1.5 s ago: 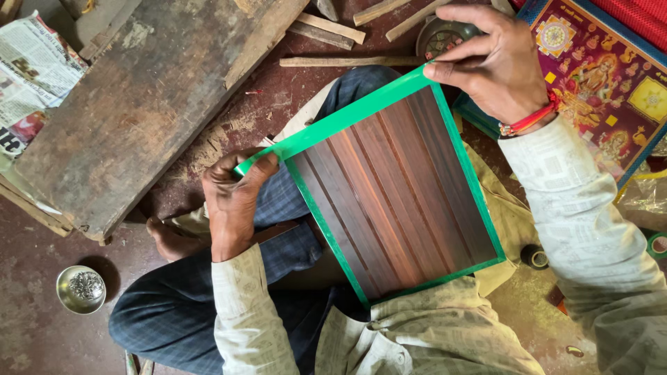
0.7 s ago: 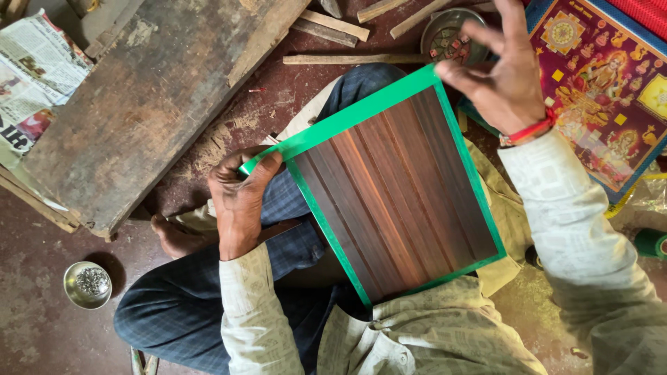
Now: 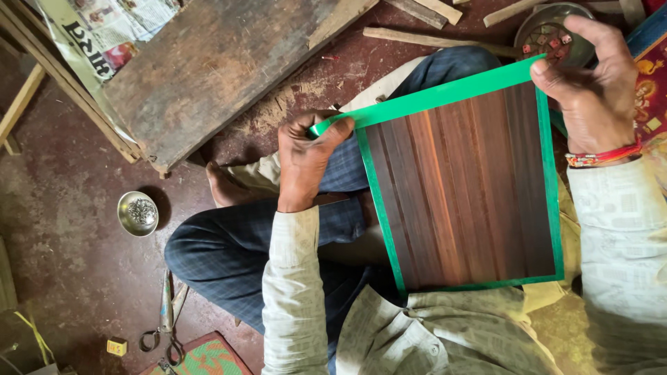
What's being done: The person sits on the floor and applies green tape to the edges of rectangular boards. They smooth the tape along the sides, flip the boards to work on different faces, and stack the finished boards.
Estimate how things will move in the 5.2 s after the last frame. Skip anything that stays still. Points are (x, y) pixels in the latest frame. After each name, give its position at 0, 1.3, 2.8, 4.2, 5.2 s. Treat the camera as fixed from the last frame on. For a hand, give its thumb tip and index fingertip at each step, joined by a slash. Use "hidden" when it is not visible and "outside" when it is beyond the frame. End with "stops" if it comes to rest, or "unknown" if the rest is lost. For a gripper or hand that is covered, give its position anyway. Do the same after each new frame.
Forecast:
picture board with dark wood-grain back: (460, 184) (473, 174) (469, 208) (466, 186) (452, 192)
green tape roll: (318, 130) (321, 150) (313, 229) (309, 220) (324, 108)
left hand: (348, 121)/(337, 135) (344, 137)/(333, 154) (352, 235)/(315, 245) (326, 213)/(311, 231) (332, 107)/(331, 105)
right hand: (537, 68)/(571, 22) (521, 13)/outside (361, 138)/(396, 142) (341, 221)/(333, 206) (475, 64)/(490, 18)

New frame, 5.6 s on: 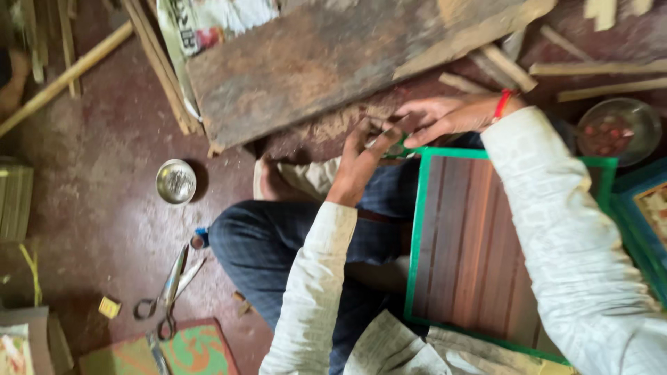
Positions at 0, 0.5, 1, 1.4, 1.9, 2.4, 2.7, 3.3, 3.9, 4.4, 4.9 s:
picture board with dark wood-grain back: (500, 250) (514, 249) (503, 248) (500, 245) (502, 248) (500, 249) (502, 235) (501, 250) (501, 250) (503, 268) (491, 273)
green tape roll: (390, 146) (407, 132) (398, 138) (396, 138) (399, 137) (395, 139) (395, 123) (393, 107) (482, 83) (585, 116) (565, 128)
small flat metal blade: hidden hidden (378, 210) (383, 162) (426, 149) (422, 140) (359, 164) hidden hidden (390, 200) (390, 200)
left hand: (391, 130)/(390, 126) (396, 198)/(389, 192) (358, 212)/(365, 197) (393, 179)/(389, 175) (428, 158)/(420, 155) (423, 159)/(418, 157) (383, 184)/(379, 186) (410, 173)/(414, 161) (416, 170)/(409, 153) (439, 188)/(398, 151) (423, 202)/(403, 179)
right hand: (409, 144)/(397, 114) (423, 148)/(394, 118) (412, 153)/(385, 115) (412, 148)/(380, 105) (408, 143)/(384, 102) (411, 146)/(383, 106) (413, 144)/(385, 100) (405, 134)/(389, 95) (482, 105)/(500, 44) (577, 135)/(616, 94) (556, 141)/(593, 101)

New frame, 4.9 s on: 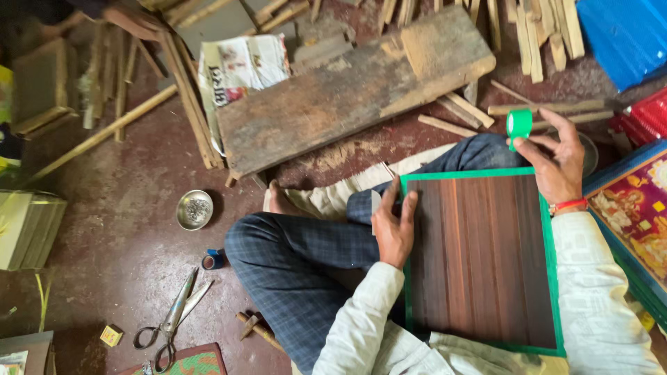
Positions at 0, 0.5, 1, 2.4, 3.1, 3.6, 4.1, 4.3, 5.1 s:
picture board with dark wood-grain back: (479, 258) (487, 249) (487, 249) (487, 249) (479, 241) (476, 237) (432, 168) (428, 168) (498, 205)
green tape roll: (519, 124) (505, 141) (415, 221) (363, 211) (231, 267) (239, 292) stops
left hand: (413, 192)/(395, 176) (411, 207)/(397, 177) (413, 243)/(409, 223) (364, 219)/(358, 204) (236, 280)/(224, 276) (394, 221)/(383, 205) (366, 174)/(379, 167) (351, 177)/(361, 167) (500, 292)/(508, 261)
right hand: (516, 139)/(538, 107) (533, 170)/(549, 101) (435, 233)/(408, 175) (389, 186)/(397, 168) unknown

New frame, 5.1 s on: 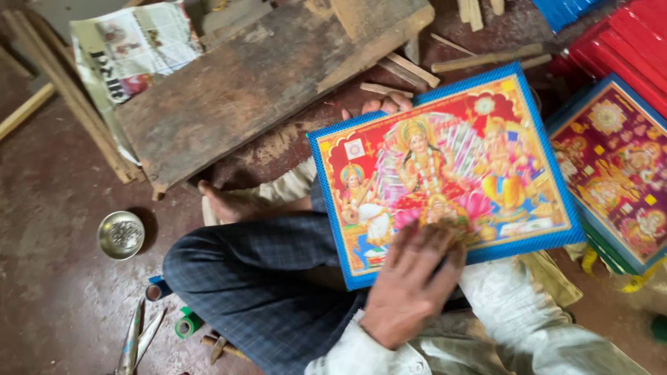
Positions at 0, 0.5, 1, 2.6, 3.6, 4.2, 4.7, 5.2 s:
picture board with dark wood-grain back: (443, 175) (481, 194) outside (657, 198) stops
picture board with cream back: hidden hidden hidden outside (480, 247) (455, 238) (452, 191) (451, 188)
left hand: (455, 274)/(458, 242) (374, 223)/(363, 200) (578, 137)/(564, 104) (467, 20)/outside (275, 241)/(268, 226) (389, 243)/(388, 237) (368, 192)/(373, 188) (371, 185)/(376, 191)
right hand: (452, 113)/(415, 113) (587, 135)/(531, 116) outside (649, 116)/(596, 101) (545, 192)/(539, 182) (577, 161)/(541, 152) (575, 122)/(536, 118) (599, 118)/(550, 110)

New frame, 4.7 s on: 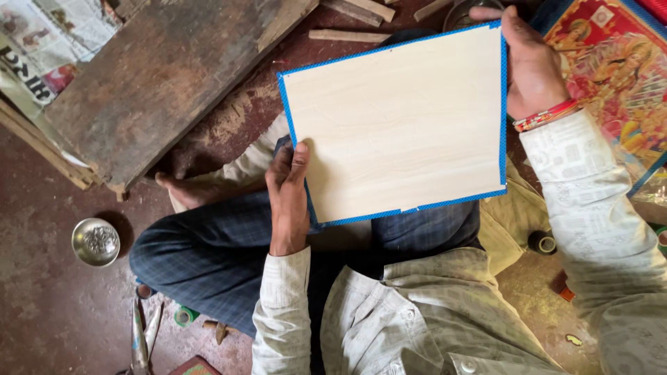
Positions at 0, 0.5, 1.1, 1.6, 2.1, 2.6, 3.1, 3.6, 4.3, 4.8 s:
picture board with cream back: (398, 125) (395, 121) (427, 176) (423, 164) (431, 166) (446, 159) (446, 159) (446, 159) (438, 147) (442, 151)
green tape roll: (185, 315) (185, 315) (185, 315) (181, 314) (200, 324) (356, 171) (404, 157) (397, 162) (293, 145) (302, 147)
left hand: (302, 146)/(311, 140) (301, 138)/(313, 143) (314, 210)/(311, 201) (174, 318)/(151, 325) (200, 325)/(188, 328) (358, 197)/(342, 176) (420, 165)/(407, 143) (419, 161)/(401, 144) (323, 129)/(316, 142) (333, 128)/(324, 141)
right hand: (515, 12)/(475, 19) (538, 0)/(485, 4) (279, 93)/(271, 114) (157, 164)/(164, 197) (464, 58)/(459, 64) (448, 87)/(421, 64) (441, 126)/(422, 88) (435, 135)/(430, 80) (529, 25)/outside (534, 31)/outside

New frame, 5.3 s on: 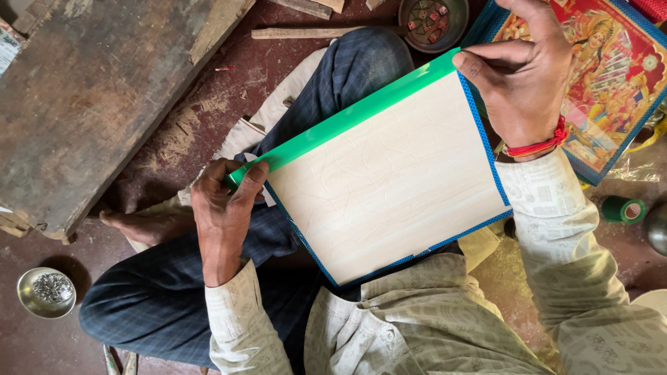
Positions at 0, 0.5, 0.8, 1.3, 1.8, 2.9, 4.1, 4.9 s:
picture board with cream back: (386, 170) (392, 167) (391, 166) (394, 164) (394, 164) (390, 148) (417, 174) (424, 158)
green tape roll: (236, 177) (217, 188) (221, 187) (225, 185) (228, 185) (233, 206) (249, 233) (253, 229)
left hand: (263, 165)/(256, 176) (246, 176)/(240, 185) (247, 174)/(227, 187) (250, 173)/(233, 190) (253, 173)/(239, 184) (256, 195)/(243, 212) (288, 230)/(252, 246) (288, 223)/(257, 236)
right hand: (461, 60)/(500, 5) (464, 65)/(475, 41) (463, 64)/(456, 80) (461, 59)/(455, 78) (465, 65)/(461, 80) (240, 119)/(226, 90) (387, 95)/(395, 91) (286, 182)/(273, 164)

